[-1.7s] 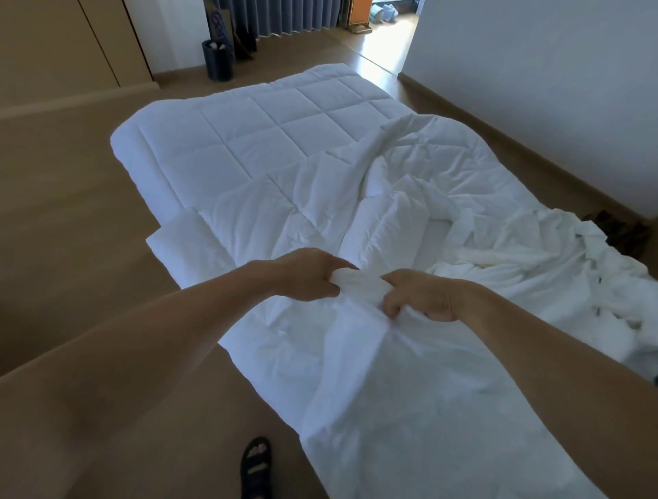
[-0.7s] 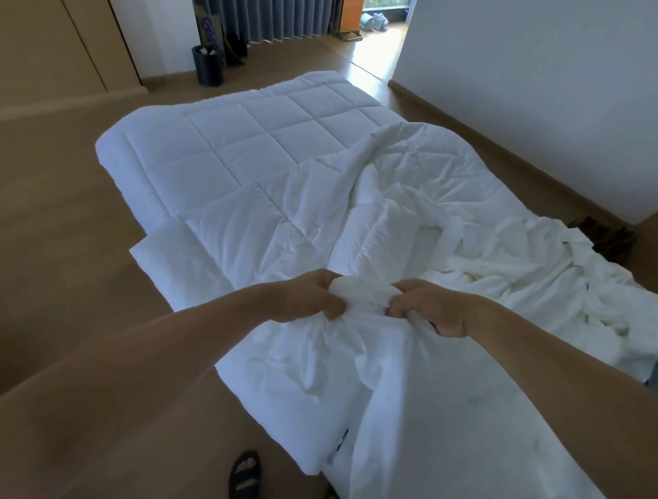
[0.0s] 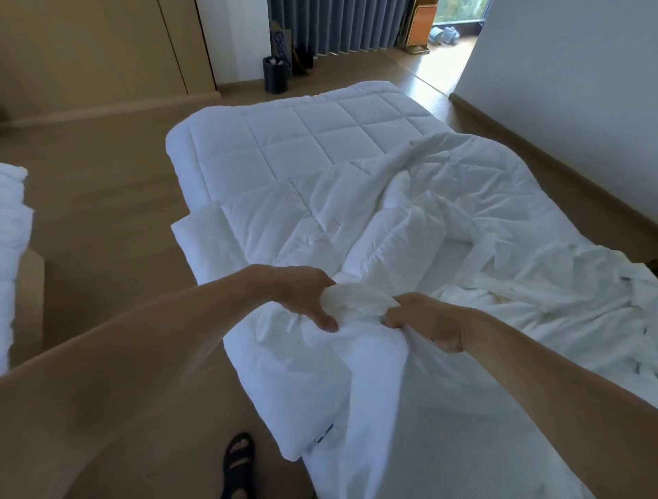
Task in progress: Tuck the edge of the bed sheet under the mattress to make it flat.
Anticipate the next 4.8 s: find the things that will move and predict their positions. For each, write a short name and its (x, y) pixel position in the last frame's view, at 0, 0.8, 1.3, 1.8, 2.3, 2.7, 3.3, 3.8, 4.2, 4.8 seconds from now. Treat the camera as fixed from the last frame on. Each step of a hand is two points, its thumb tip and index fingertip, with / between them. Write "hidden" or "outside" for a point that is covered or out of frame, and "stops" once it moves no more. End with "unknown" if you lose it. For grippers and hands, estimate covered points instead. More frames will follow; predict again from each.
white bed sheet: (452, 381) (462, 377) (460, 367) (468, 370) (475, 356) (477, 355) (464, 360) (482, 366) (528, 378) (490, 388)
left hand: (337, 333)/(339, 308) (345, 294)/(350, 290) (337, 310)/(351, 306) (340, 306)/(341, 301) (339, 281)/(347, 282) (356, 303)/(378, 295) (339, 334)/(348, 314) (391, 323)/(409, 324) (394, 293)/(406, 296) (424, 318)/(428, 366)
right hand: (383, 329)/(380, 332) (385, 329)/(382, 298) (389, 323)/(375, 307) (402, 351)/(394, 333) (414, 339)/(389, 318) (398, 300)/(389, 280) (402, 340)/(395, 314) (403, 303)/(416, 277) (407, 322)/(412, 321) (406, 328)/(401, 342)

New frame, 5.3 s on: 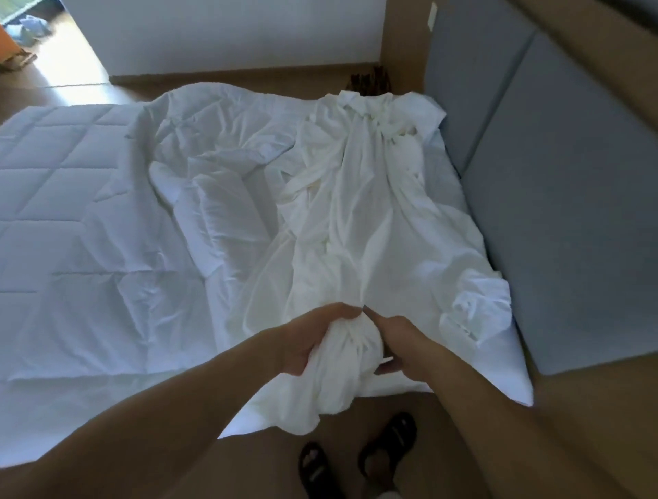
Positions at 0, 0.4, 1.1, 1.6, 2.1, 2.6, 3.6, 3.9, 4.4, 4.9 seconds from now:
white bed sheet: (360, 252) (376, 247) (384, 237) (368, 241) (359, 214) (368, 233) (360, 198) (374, 220) (368, 205) (363, 199)
left hand: (365, 317)/(366, 332) (349, 268)/(357, 284) (374, 278)/(386, 283) (340, 324)/(345, 309) (333, 291)/(343, 274) (335, 263)/(334, 271) (324, 310)/(332, 297) (325, 272)/(326, 273) (297, 271)/(289, 277) (300, 278)/(292, 274)
right hand: (356, 309)/(358, 337) (388, 297)/(412, 316) (398, 272)/(390, 291) (355, 294)/(353, 310) (326, 238)/(338, 255) (360, 305)/(362, 269) (337, 305)/(317, 277) (303, 237)/(324, 250) (328, 229)/(312, 222) (332, 226)/(326, 222)

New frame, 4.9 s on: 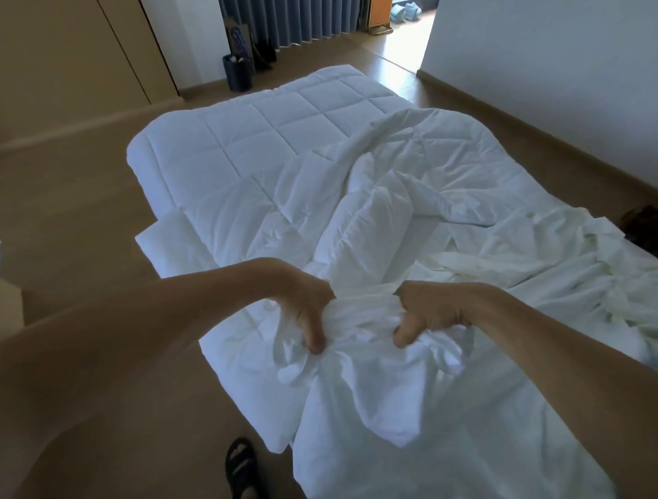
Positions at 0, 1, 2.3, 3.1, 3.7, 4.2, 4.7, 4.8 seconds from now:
white bed sheet: (452, 360) (457, 354) (463, 362) (467, 363) (475, 366) (475, 356) (477, 364) (477, 367)
left hand: (320, 356)/(327, 341) (333, 297)/(332, 290) (348, 327)/(351, 325) (351, 322)/(367, 325) (353, 346)/(364, 341) (351, 321)/(377, 329) (353, 333)/(377, 322) (349, 338)/(376, 330)
right hand: (397, 347)/(395, 338) (398, 353)/(373, 345) (408, 333)/(390, 330) (411, 335)/(388, 333) (416, 360)/(404, 353) (414, 344)/(391, 333) (398, 343)/(378, 325) (406, 358)/(384, 336)

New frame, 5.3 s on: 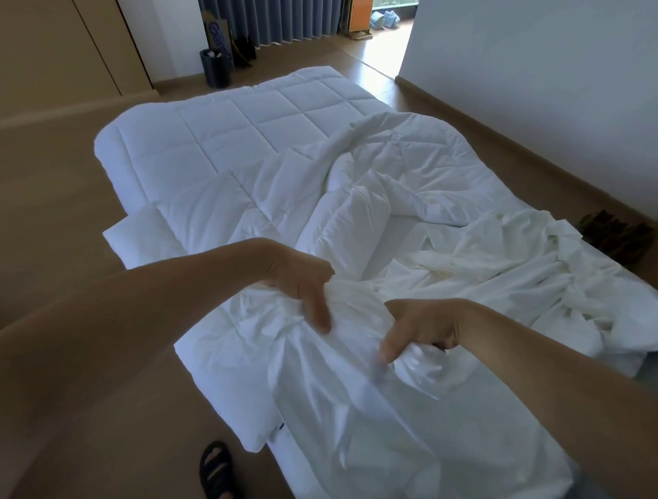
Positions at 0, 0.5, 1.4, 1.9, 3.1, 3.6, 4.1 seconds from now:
white bed sheet: (447, 365) (449, 349) (438, 335) (441, 340) (437, 339) (437, 335) (438, 328)
left hand: (325, 333)/(330, 324) (331, 320)/(354, 318) (324, 305)/(350, 296) (337, 319)/(342, 315) (349, 318)/(356, 255) (347, 310)/(353, 299) (332, 300)/(352, 301)
right hand: (383, 365)/(367, 358) (390, 334)/(369, 324) (378, 317)/(364, 308) (390, 349)/(369, 341) (388, 306)/(374, 305) (382, 331)/(364, 311) (394, 311)/(368, 309)

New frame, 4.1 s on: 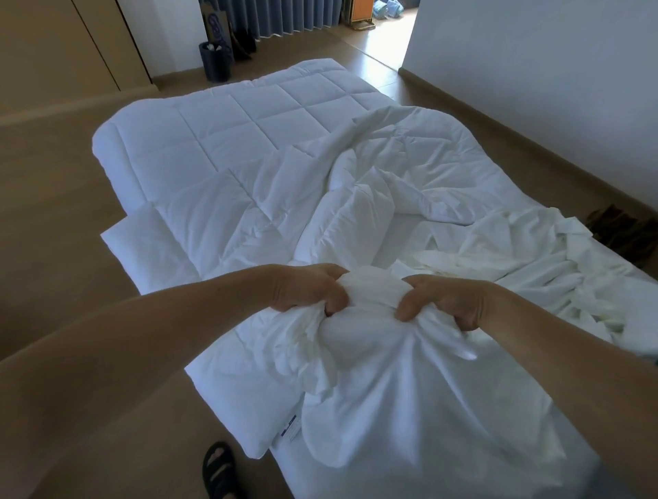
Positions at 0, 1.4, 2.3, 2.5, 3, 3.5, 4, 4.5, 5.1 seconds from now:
white bed sheet: (447, 345) (457, 368) (444, 373) (440, 361) (447, 357) (443, 362) (453, 360) (444, 358) (444, 363)
left hand: (334, 313)/(356, 313) (353, 348)/(369, 335) (346, 353)/(349, 340) (351, 348)/(355, 288) (357, 312)/(358, 299) (333, 322)/(349, 308) (337, 335)/(359, 327) (348, 316)/(353, 312) (351, 329)/(361, 316)
right hand: (401, 327)/(373, 323) (389, 343)/(364, 314) (374, 333)/(380, 318) (379, 339)/(379, 332) (372, 334)/(368, 283) (381, 335)/(377, 316) (379, 371)/(364, 318) (375, 319)/(362, 268) (369, 322)/(366, 291)

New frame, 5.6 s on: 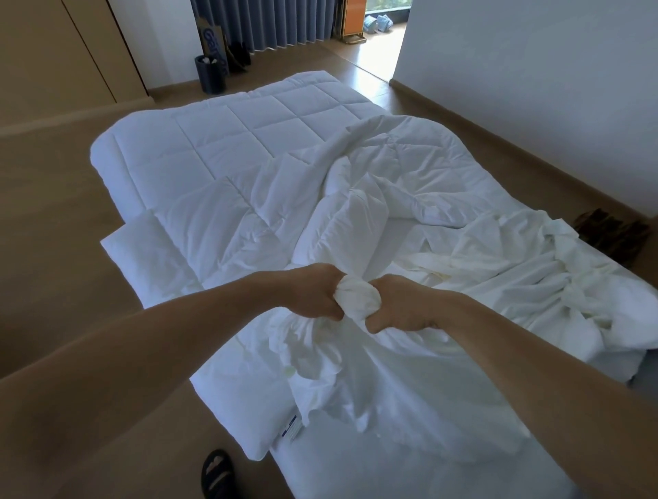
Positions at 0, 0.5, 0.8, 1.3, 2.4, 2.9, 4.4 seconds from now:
white bed sheet: (437, 345) (440, 335) (443, 336) (443, 331) (442, 332) (451, 331) (452, 331)
left hand: (336, 313)/(339, 306) (349, 320)/(365, 293) (342, 317)/(343, 307) (342, 317)/(368, 300) (350, 330)/(351, 318) (350, 318)/(369, 305) (343, 319)/(352, 307)
right hand: (368, 328)/(366, 315) (373, 322)/(360, 305) (374, 340)/(365, 320) (371, 321)/(354, 300) (378, 344)/(367, 327) (388, 329)/(367, 309) (390, 334)/(376, 323)

